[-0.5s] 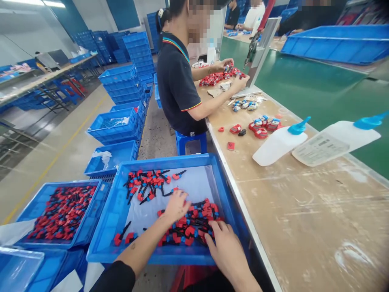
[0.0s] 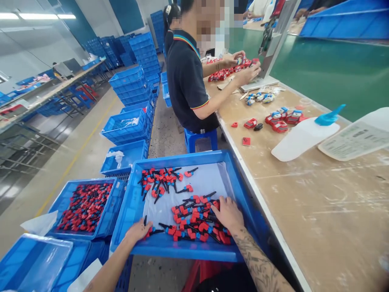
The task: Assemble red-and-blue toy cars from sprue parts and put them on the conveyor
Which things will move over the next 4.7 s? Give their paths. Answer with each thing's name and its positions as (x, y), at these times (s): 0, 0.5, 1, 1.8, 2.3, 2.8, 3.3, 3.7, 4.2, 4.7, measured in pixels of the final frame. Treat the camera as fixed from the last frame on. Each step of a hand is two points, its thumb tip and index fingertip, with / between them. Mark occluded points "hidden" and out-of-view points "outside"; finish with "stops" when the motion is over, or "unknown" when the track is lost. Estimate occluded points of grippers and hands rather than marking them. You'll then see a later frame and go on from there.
bunch of red, blue and black toy parts: (196, 221) (198, 222) (201, 219) (211, 217) (213, 216) (207, 212) (295, 219) outside outside outside
left hand: (152, 222)/(146, 222) (178, 210)/(176, 215) (189, 213)/(188, 216) (209, 206)/(218, 218) (216, 210)/(224, 215) (204, 204)/(211, 206) (319, 221)/(353, 236) outside outside (202, 185)/(199, 175)
right hand: (215, 206)/(221, 201) (217, 204)/(223, 202) (219, 210)/(224, 205) (218, 211)/(221, 209) (220, 215)/(224, 210) (216, 207)/(218, 198) (348, 231)/(339, 218) outside unknown

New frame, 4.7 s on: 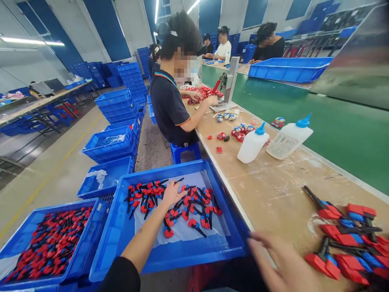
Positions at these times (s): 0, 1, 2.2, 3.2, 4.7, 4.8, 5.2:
bunch of red, blue and black toy parts: (179, 204) (183, 225) (179, 224) (186, 227) (196, 230) (197, 229) (198, 221)
left hand: (188, 192)/(185, 183) (156, 190)/(150, 187) (145, 193)/(142, 190) (172, 209)/(163, 202) (187, 212)/(195, 226) (190, 213)/(198, 225) (190, 208)/(200, 219)

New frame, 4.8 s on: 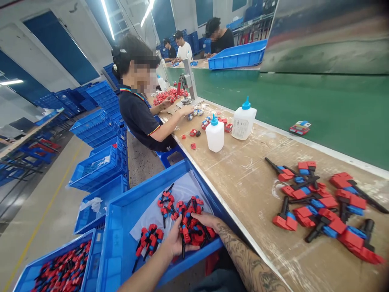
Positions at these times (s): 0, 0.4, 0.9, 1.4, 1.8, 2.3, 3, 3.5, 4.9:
bunch of red, blue and black toy parts: (190, 229) (189, 221) (183, 206) (176, 196) (268, 177) (304, 179) (298, 188) (313, 190) (311, 190)
red-and-blue toy car body: (300, 128) (300, 128) (300, 128) (300, 128) (300, 128) (300, 128) (300, 128) (300, 128) outside
left hand: (183, 214)/(194, 224) (181, 210)/(194, 217) (176, 199)/(187, 199) (167, 188)/(176, 183) (260, 162)/(281, 169) (304, 170)/(308, 173) (287, 212)/(271, 177) (294, 211)/(283, 180) (178, 213)/(177, 211)

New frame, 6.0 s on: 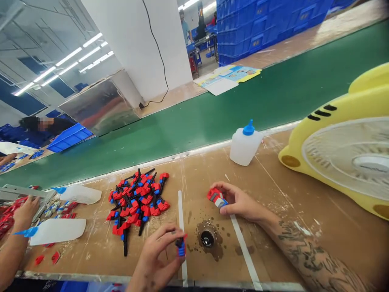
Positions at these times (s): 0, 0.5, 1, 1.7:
red-and-blue toy car body: (218, 199) (249, 197) (238, 193) (220, 160)
red-and-blue toy part with black rod: (181, 246) (208, 250) (190, 210) (209, 180)
left hand: (178, 257)/(184, 242) (204, 254)/(218, 255) (193, 220)/(192, 206) (223, 193)/(208, 171)
right hand: (220, 215)/(212, 190) (218, 212)/(213, 190) (215, 214)/(215, 192) (219, 194)/(220, 185)

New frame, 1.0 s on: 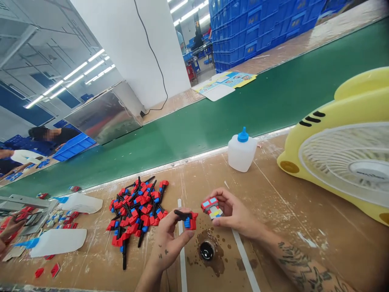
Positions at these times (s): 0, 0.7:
red-and-blue toy car body: (212, 208) (212, 196)
red-and-blue toy part with black rod: (188, 219) (207, 187)
left hand: (191, 230)/(189, 214) (221, 201)/(205, 179)
right hand: (212, 224)/(212, 200) (217, 202)/(216, 193)

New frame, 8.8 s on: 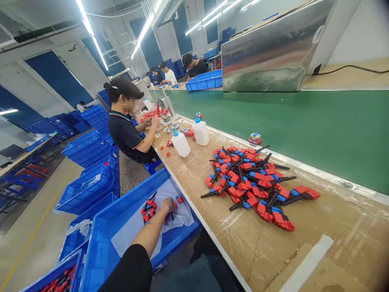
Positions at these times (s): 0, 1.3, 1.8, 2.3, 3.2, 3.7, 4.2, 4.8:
small handful of red, blue and black toy parts: (171, 209) hidden (192, 179) (211, 169) hidden hidden hidden hidden
red-and-blue toy car body: (255, 139) (255, 139) (255, 139) (255, 139) outside hidden hidden hidden
red-and-blue toy part with black rod: hidden hidden hidden hidden (199, 178) outside outside outside

